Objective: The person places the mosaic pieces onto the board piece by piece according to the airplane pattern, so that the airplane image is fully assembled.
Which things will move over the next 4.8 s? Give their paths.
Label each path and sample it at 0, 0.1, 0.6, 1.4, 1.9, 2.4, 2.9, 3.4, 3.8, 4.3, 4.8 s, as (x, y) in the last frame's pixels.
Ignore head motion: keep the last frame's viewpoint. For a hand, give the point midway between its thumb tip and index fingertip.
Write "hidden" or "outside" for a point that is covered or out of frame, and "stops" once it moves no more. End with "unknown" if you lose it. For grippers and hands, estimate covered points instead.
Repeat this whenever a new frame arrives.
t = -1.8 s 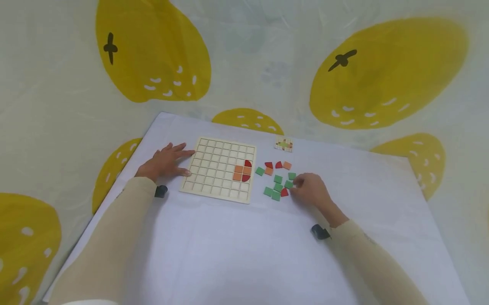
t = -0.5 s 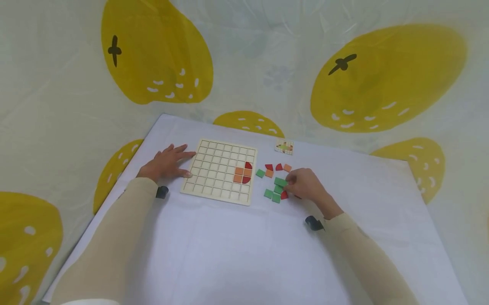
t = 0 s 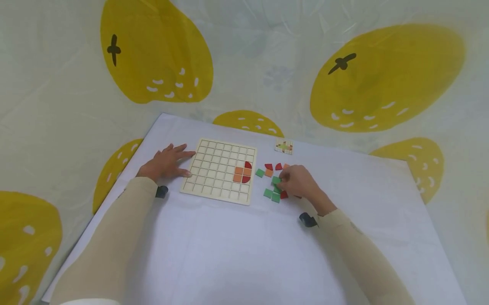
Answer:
green square mosaic tile: (277, 181) (275, 180) (270, 179) (259, 176) (252, 175) (245, 173) (239, 172) (236, 172) (233, 171) stops
right hand: (283, 184) (281, 183) (276, 182) (265, 179) (257, 177) (251, 176) (246, 175) (241, 175) (240, 173) stops

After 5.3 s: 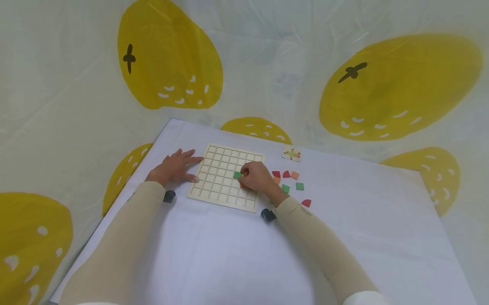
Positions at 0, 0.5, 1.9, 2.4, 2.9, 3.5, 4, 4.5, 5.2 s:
green square mosaic tile: (274, 201) (274, 201) (278, 199) (275, 198) (270, 195) (262, 192) (255, 191) (252, 191) (246, 189)
right hand: (244, 177) (251, 178) (282, 202) (279, 200) (274, 197) (265, 195) (259, 193) (255, 193) (250, 192)

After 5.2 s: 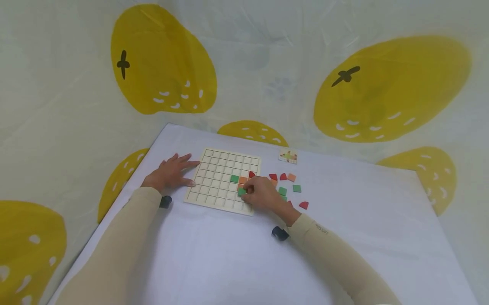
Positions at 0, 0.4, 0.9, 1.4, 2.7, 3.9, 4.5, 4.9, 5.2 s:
green square mosaic tile: (241, 192) (239, 190) (237, 190) (234, 189) stops
right hand: (246, 195) (244, 194) (242, 194) (239, 192) (238, 189) (256, 186) (272, 184) stops

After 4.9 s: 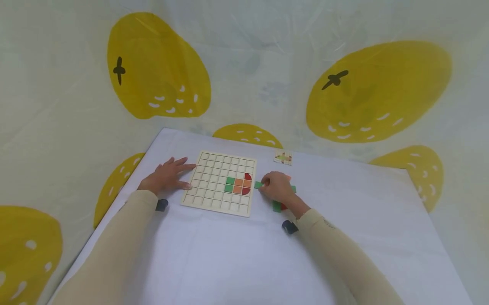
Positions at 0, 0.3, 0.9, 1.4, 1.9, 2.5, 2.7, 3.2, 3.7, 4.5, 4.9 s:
green square mosaic tile: (258, 185) (259, 185) (254, 184) (248, 184) (243, 183) (238, 183) (235, 182) (232, 182) (229, 181) (225, 181) (224, 181)
right hand: (266, 186) (265, 187) (261, 185) (255, 185) (248, 185) (244, 186) (242, 185) (238, 184) (235, 184) (231, 183) (229, 182)

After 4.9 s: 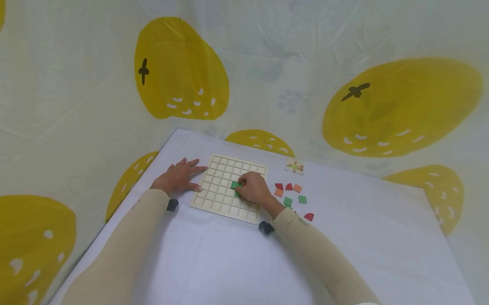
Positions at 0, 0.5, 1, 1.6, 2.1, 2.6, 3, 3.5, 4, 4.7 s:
right hand: (240, 187) (239, 186) (238, 185) (238, 186) (244, 185) (262, 189) (279, 195) (293, 201) stops

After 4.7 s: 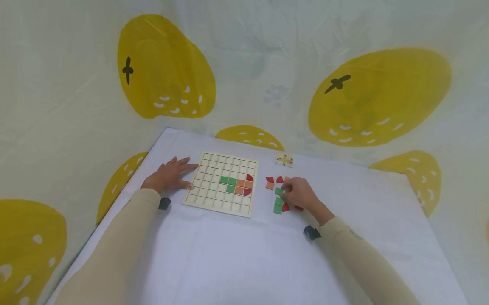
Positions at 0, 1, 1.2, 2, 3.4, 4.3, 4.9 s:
green square mosaic tile: (279, 191) (270, 191) (266, 190) (256, 188) (238, 189) (229, 188) (225, 188)
right hand: (285, 194) (275, 192) (272, 192) (262, 191) (243, 191) (234, 190) (230, 190)

